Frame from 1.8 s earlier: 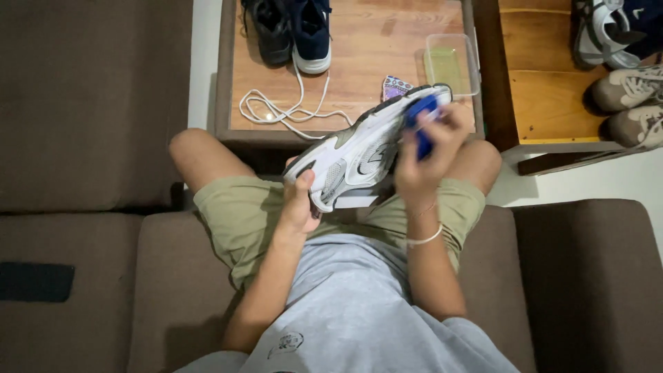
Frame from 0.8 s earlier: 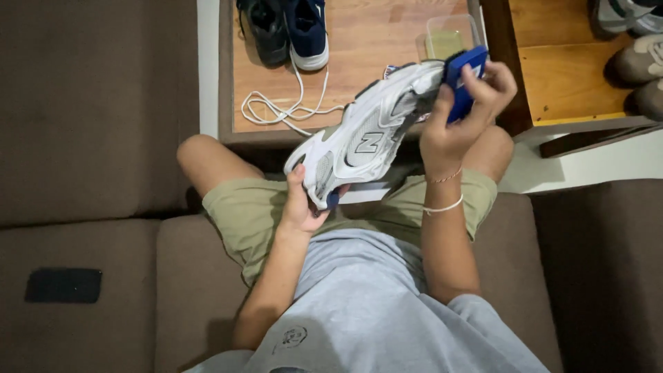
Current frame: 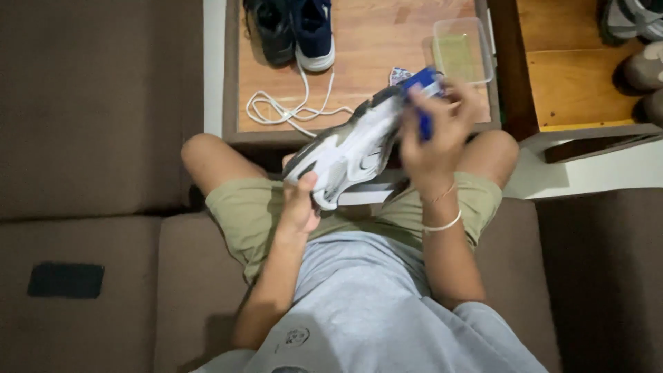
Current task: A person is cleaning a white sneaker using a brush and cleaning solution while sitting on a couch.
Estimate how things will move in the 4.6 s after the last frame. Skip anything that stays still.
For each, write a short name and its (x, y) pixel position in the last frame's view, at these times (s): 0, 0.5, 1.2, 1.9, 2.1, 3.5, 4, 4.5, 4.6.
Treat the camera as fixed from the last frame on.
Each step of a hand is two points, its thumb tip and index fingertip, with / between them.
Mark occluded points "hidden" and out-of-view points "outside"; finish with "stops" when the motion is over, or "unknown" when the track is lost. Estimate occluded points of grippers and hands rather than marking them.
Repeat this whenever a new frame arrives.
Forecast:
white New Balance sneaker: (357, 143) (347, 133) (347, 130) (354, 122) (355, 122) (331, 96) (333, 93) (340, 103) (342, 101)
blue cleaning brush: (423, 96) (387, 119) (419, 87) (377, 109) (443, 66) (425, 112) (394, 135) stops
left hand: (311, 171)/(304, 154) (330, 170)/(294, 152) (290, 154)/(298, 142) (289, 152)/(322, 148) (292, 155)/(322, 152) (291, 90)/(284, 110) (298, 119)/(271, 122) (323, 147)/(283, 119) (320, 147)/(289, 114)
right hand: (409, 105)/(412, 92) (376, 127)/(376, 112) (406, 92)/(410, 79) (373, 118)/(372, 106) (427, 71)/(438, 52) (423, 117)/(433, 103) (401, 125)/(402, 117) (394, 127)/(396, 119) (395, 127)/(398, 119)

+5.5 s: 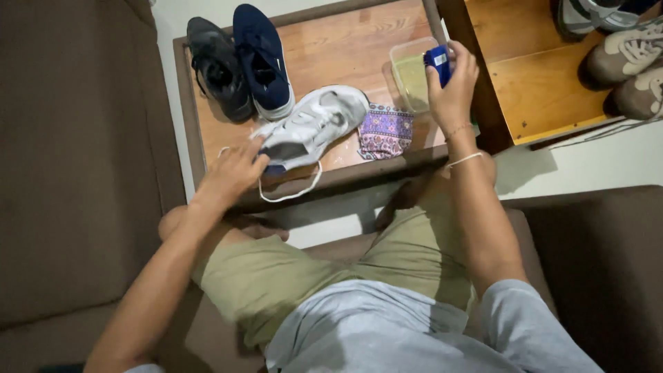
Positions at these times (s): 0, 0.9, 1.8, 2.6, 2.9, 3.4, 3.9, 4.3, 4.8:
white New Balance sneaker: (309, 127) (312, 126) (314, 156) stops
blue cleaning brush: (438, 64) (349, 159) (368, 126) (325, 137) (338, 132) (334, 136) (356, 120) (353, 115) (336, 131)
left hand: (253, 164)/(256, 162) (301, 159)/(275, 168) (300, 197)/(282, 218) (302, 180)/(273, 158) (302, 182)/(275, 163) (300, 183)/(275, 169) stops
right hand: (433, 69)/(448, 44) (347, 162)/(346, 145) (358, 134)/(351, 118) (323, 152)/(310, 138) (332, 141)/(322, 131) (328, 148)/(319, 132) (350, 127)/(346, 113) (346, 122)/(342, 107) (330, 144)/(322, 130)

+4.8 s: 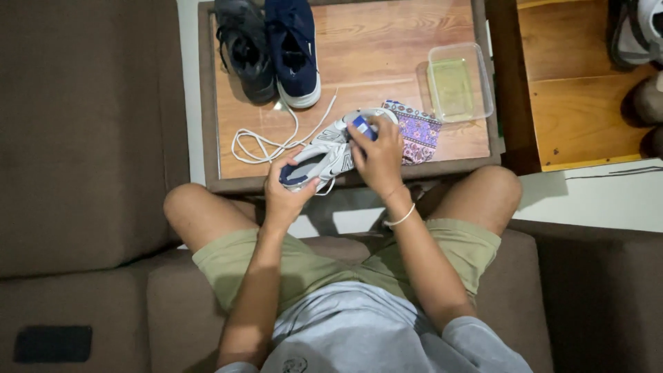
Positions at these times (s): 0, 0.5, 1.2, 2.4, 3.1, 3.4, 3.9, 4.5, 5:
white New Balance sneaker: (334, 150) (337, 150) (332, 149) (332, 147) (338, 151) (342, 150) (361, 187) (360, 236) (359, 234)
blue cleaning brush: (363, 131) (391, 126) (352, 151) (367, 141) (380, 115) (396, 122) (373, 223) (450, 235) (392, 248)
left hand: (319, 180)/(296, 164) (319, 182)/(295, 166) (317, 180)/(291, 160) (316, 180)/(291, 160) (324, 181)/(305, 175) (319, 182)/(301, 187) (308, 218)/(288, 221) (310, 261)/(284, 256) (309, 261)/(284, 260)
right hand: (353, 143)/(347, 127) (382, 132)/(379, 120) (343, 157)/(343, 139) (360, 147)/(363, 132) (372, 122)/(372, 106) (391, 123)/(395, 104) (355, 233)/(353, 223) (431, 226)/(445, 220) (378, 250)/(370, 247)

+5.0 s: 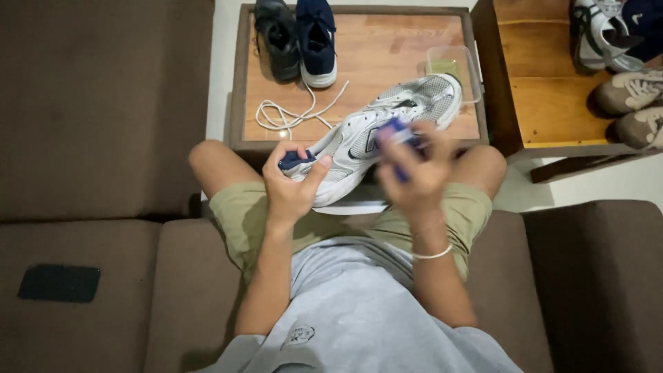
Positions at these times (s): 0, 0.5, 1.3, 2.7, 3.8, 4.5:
white New Balance sneaker: (371, 137) (363, 138) (370, 133) (371, 141) (340, 115) (347, 112)
blue cleaning brush: (398, 143) (386, 152) (371, 159) (461, 105) (454, 62) (399, 93)
left hand: (328, 158)/(306, 160) (324, 160)/(304, 164) (324, 162)/(304, 168) (329, 165)/(309, 166) (305, 139)/(290, 144) (309, 134)/(294, 139)
right hand: (385, 152)/(381, 137) (382, 160)/(380, 146) (355, 177)/(354, 162) (456, 107)/(467, 85) (452, 65)/(456, 50) (389, 98)/(397, 71)

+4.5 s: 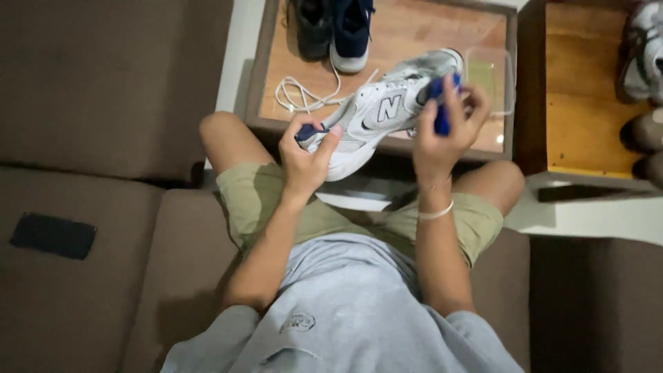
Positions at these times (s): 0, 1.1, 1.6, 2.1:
white New Balance sneaker: (383, 111) (390, 110) (393, 108) (404, 101)
blue cleaning brush: (442, 99) (425, 112) (432, 111) (384, 145)
left hand: (338, 128)/(321, 131) (343, 125)/(327, 125) (348, 122)/(331, 123) (353, 115)/(337, 121)
right hand: (430, 102)/(446, 76) (412, 120)/(416, 97) (420, 113)/(435, 88) (375, 154)/(379, 134)

